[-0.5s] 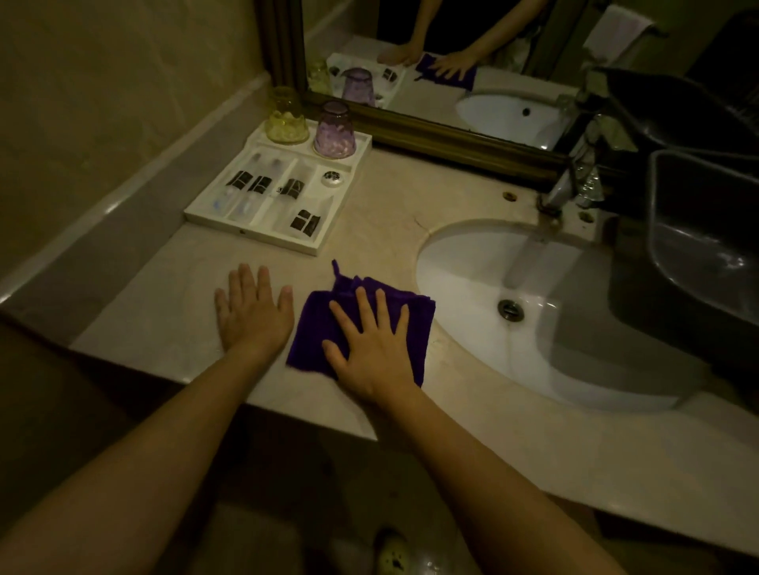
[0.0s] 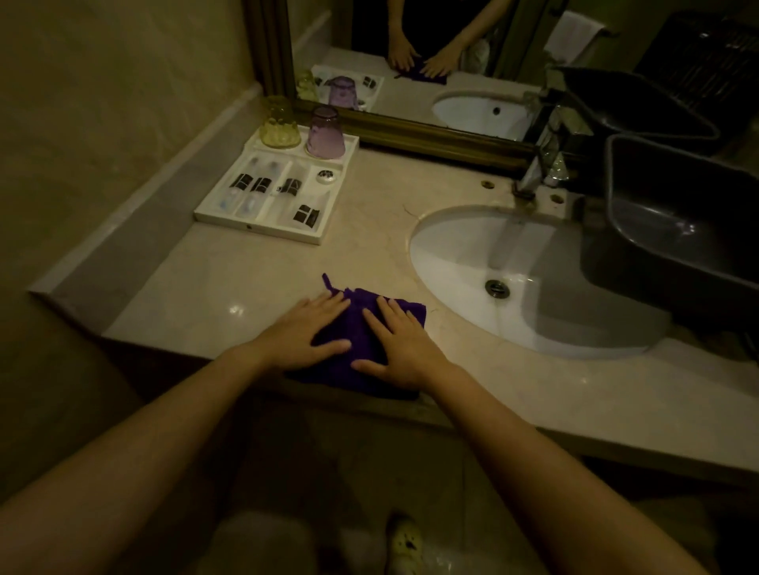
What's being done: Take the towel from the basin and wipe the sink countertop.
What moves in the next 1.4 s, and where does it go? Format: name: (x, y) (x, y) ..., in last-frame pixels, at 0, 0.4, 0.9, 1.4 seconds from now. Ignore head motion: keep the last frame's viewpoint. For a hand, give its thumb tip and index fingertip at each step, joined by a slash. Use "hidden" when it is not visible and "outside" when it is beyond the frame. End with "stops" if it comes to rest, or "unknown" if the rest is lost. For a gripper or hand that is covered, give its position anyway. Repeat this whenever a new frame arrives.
purple towel: (358, 340) (360, 356) (433, 368) (655, 270)
left hand: (348, 340)/(349, 295) (350, 377)/(350, 342) (433, 362)/(424, 350) (663, 263)/(655, 251)
right hand: (352, 358)/(365, 302) (365, 372)/(366, 344) (451, 360)/(447, 353) (679, 264)/(673, 255)

